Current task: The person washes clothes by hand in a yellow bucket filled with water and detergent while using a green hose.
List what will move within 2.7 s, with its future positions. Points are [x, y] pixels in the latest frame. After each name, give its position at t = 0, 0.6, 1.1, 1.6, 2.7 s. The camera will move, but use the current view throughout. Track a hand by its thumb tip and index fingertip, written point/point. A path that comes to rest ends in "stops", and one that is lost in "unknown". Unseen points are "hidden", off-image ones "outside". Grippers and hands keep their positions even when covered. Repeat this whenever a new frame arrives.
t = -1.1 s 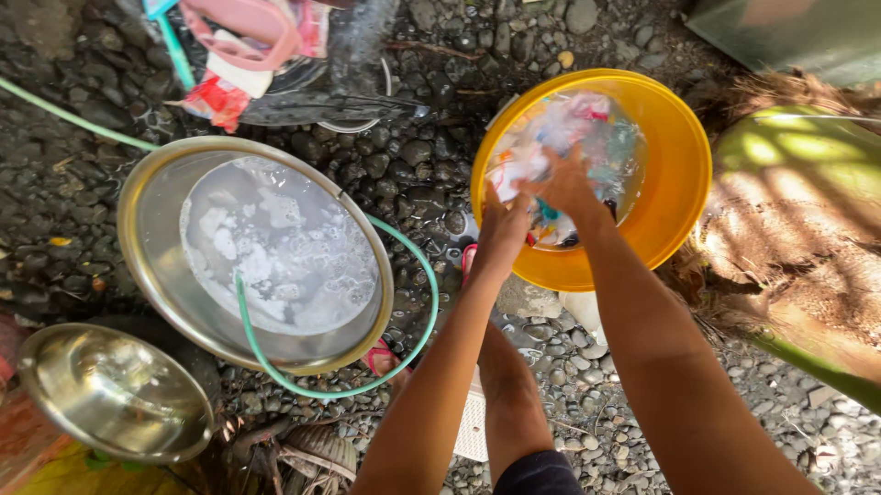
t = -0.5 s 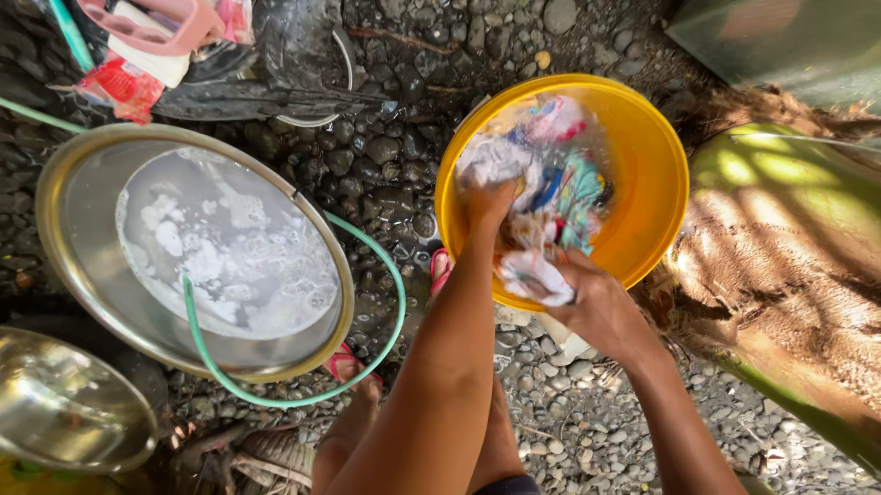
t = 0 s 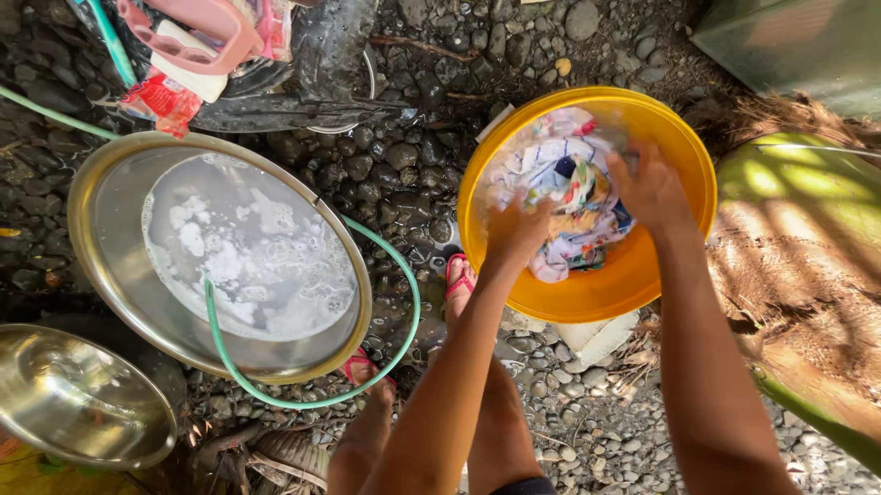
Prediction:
bunch of wet multicolored clothes: [567, 195] [576, 204] [576, 196] [564, 188] [462, 203]
left hand: [552, 199]/[529, 193] [527, 159]/[508, 172] [533, 176]/[511, 179] [540, 208]/[528, 209] [338, 276]/[356, 266]
right hand: [609, 159]/[623, 149] [530, 173]/[552, 158] [549, 268]/[565, 252] [499, 228]/[499, 207] [301, 301]/[307, 264]

